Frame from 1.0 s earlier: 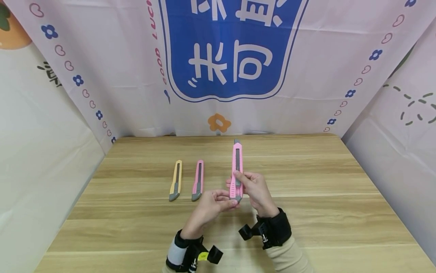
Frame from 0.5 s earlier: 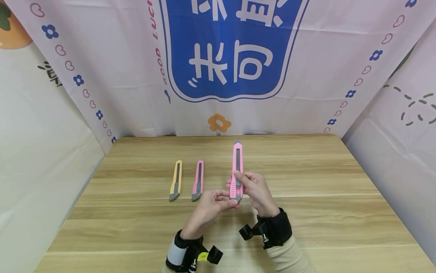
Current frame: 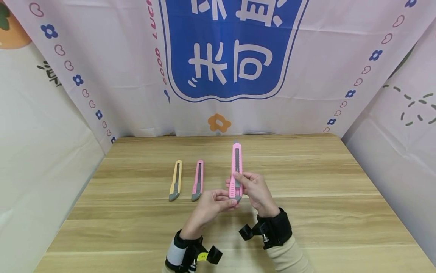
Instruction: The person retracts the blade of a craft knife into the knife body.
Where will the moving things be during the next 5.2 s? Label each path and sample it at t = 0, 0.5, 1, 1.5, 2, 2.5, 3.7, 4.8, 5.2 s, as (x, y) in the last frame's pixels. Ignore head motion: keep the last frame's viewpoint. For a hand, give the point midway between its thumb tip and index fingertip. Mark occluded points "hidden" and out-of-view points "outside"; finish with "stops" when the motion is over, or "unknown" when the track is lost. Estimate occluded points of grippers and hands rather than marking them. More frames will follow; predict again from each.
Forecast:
left hand: (229, 199) (229, 199) (229, 197) (228, 197) (228, 197) (228, 196) (228, 187) stops

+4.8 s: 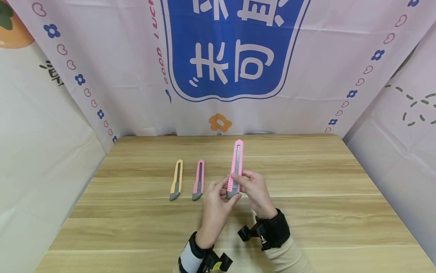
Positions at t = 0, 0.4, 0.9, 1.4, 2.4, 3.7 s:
pink craft knife: (236, 169) (235, 169) (219, 163) (194, 162) (153, 172) (151, 178)
left hand: (228, 186) (226, 186) (213, 180) (187, 174) (146, 184) (142, 189)

